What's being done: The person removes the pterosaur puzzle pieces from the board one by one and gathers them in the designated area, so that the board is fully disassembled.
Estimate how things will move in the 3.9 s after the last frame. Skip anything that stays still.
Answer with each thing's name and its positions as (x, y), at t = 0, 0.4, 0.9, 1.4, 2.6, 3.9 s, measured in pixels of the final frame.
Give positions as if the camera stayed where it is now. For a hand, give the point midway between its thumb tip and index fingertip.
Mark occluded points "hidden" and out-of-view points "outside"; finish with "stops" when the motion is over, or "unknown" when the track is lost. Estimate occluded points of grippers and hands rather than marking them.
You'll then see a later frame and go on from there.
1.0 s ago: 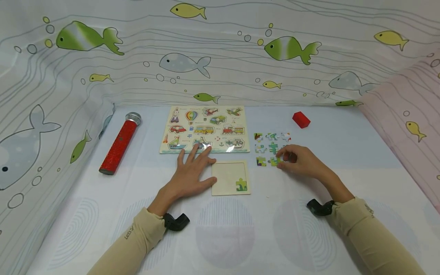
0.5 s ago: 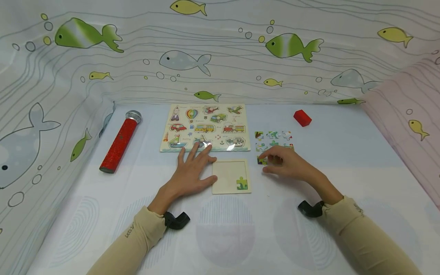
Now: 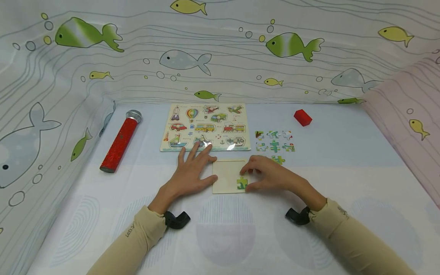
green jigsaw puzzle piece: (242, 183) (242, 183) (242, 183) (245, 181) (294, 160) (292, 161)
right hand: (239, 184) (239, 186) (239, 184) (241, 180) (290, 158) (290, 163)

